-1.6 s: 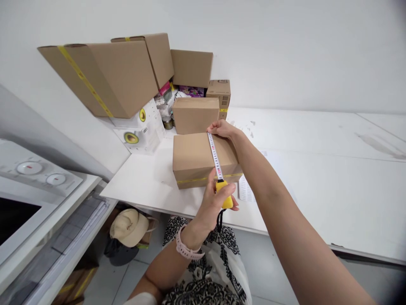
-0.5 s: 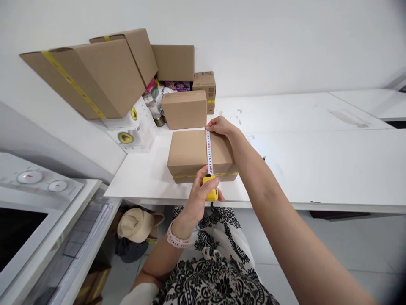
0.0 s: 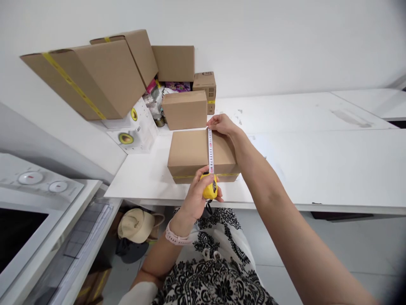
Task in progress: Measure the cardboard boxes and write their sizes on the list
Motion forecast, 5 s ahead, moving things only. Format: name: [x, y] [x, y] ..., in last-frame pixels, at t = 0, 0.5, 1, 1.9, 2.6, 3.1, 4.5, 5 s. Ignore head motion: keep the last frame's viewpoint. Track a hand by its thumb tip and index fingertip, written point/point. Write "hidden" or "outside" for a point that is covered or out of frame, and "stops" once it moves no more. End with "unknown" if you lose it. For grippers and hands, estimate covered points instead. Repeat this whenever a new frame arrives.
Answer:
yellow tape measure: [210, 187] [171, 217] [165, 195] [194, 186] [207, 176] [210, 172] [219, 172] [210, 174]
left hand: [216, 174]/[211, 169] [172, 217]/[174, 198] [167, 187]/[166, 182] [200, 169]/[200, 171] [214, 161]/[212, 167] [218, 164]/[212, 159] [223, 165]/[217, 161] [220, 181]/[213, 160]
right hand: [208, 127]/[211, 124] [260, 156]/[256, 151] [234, 175]/[235, 169] [225, 114]/[217, 116] [208, 124]/[204, 128] [206, 126]/[207, 125] [207, 126]/[208, 125] [222, 110]/[220, 108]

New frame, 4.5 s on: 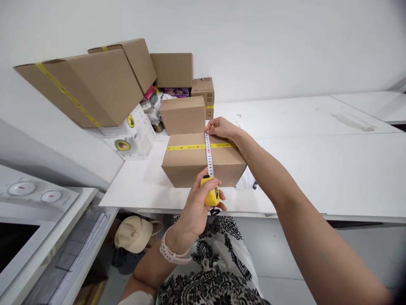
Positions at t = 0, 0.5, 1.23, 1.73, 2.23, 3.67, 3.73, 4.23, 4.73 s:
cardboard box with yellow tape: [202, 158] [202, 158] [202, 158] [202, 158] [204, 159] [194, 165] stops
yellow tape measure: [211, 191] [203, 195] [148, 188] [153, 177] [157, 168] stops
printed paper list: [246, 180] [246, 180] [246, 180] [246, 180] [246, 180] [252, 163] [253, 162] [263, 150] [211, 150]
pen with black cap: [255, 185] [255, 185] [255, 185] [255, 185] [255, 185] [271, 175] [272, 175] [323, 178] [396, 170]
left hand: [219, 178]/[213, 171] [215, 195]/[209, 171] [161, 191]/[143, 167] unknown
right hand: [204, 133]/[206, 132] [218, 118]/[216, 116] [262, 176]/[257, 168] [252, 172]/[249, 166] [251, 155]/[237, 155] [269, 172]/[272, 163] [270, 171]/[272, 163] [322, 169]/[323, 158] [390, 158]/[355, 143]

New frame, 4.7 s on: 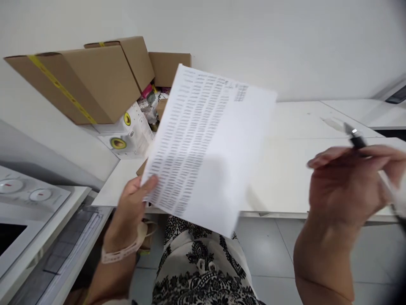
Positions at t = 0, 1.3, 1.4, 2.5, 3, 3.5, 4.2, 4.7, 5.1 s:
printed paper list: [208, 148] [206, 194] [206, 193] [212, 205] stops
pen with black cap: [374, 165] [237, 182] [239, 182] hidden [232, 130] stops
left hand: [159, 177]/[163, 175] [160, 209]/[165, 219] [154, 185]/[159, 188] [202, 156]/[206, 153] stops
right hand: [371, 156]/[341, 142] [222, 180]/[219, 171] [221, 180]/[219, 173] unknown

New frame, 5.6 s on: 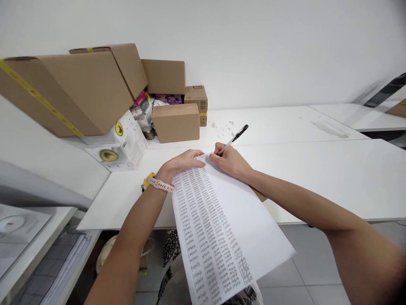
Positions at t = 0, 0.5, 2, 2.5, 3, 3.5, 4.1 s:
pen with black cap: [233, 139] [232, 139] [234, 138] [232, 139] [233, 139] [233, 138] [248, 140]
right hand: [212, 157]/[218, 158] [212, 157]/[218, 158] [213, 156]/[219, 157] [213, 157]/[219, 157] [213, 156]/[219, 157] [214, 156]/[219, 157] [222, 138]/[225, 143]

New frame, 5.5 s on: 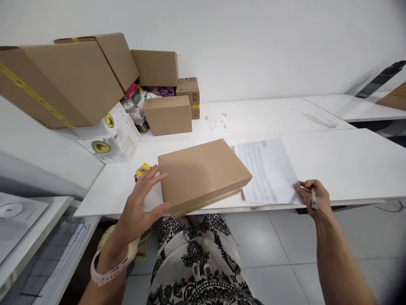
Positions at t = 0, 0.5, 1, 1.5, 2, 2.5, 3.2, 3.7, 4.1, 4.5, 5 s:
yellow tape measure: [142, 171] [142, 171] [142, 171] [151, 188] [174, 232] [186, 241] [145, 166] [144, 171] [145, 170] stops
printed paper list: [268, 172] [249, 194] stops
pen with black cap: [313, 197] [262, 179] [246, 179] stops
left hand: [170, 199]/[169, 174] [175, 194]/[178, 177] [148, 173]/[146, 163] unknown
right hand: [293, 185]/[307, 188] [267, 174]/[261, 173] [263, 176]/[261, 169] [254, 199]/[253, 196] [198, 224]/[188, 220] [213, 211]/[216, 210] [234, 153]/[241, 158] [229, 154]/[236, 156] stops

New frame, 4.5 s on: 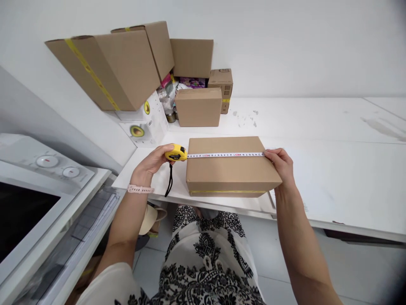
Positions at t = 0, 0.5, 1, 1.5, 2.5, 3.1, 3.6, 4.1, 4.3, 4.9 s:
yellow tape measure: [176, 152] [176, 153] [176, 154] [242, 243] [248, 243] [254, 244] [253, 237] [247, 232] [247, 232] [201, 233]
left hand: [175, 148]/[181, 151] [174, 148]/[179, 152] [180, 155]/[184, 153] [252, 270]/[233, 189] [240, 207]/[245, 209] [253, 213]/[238, 186] [250, 208]/[240, 187] [248, 193]/[238, 188] [248, 194]/[239, 188] [195, 201]/[193, 201]
right hand: [263, 153]/[270, 156] [263, 153]/[269, 155] [263, 152]/[272, 158] [239, 130]/[244, 123] [238, 138]/[236, 137] [229, 139]/[231, 135] [229, 139]/[231, 135] [228, 139]/[232, 135] [228, 138]/[232, 135] [265, 120]/[264, 123]

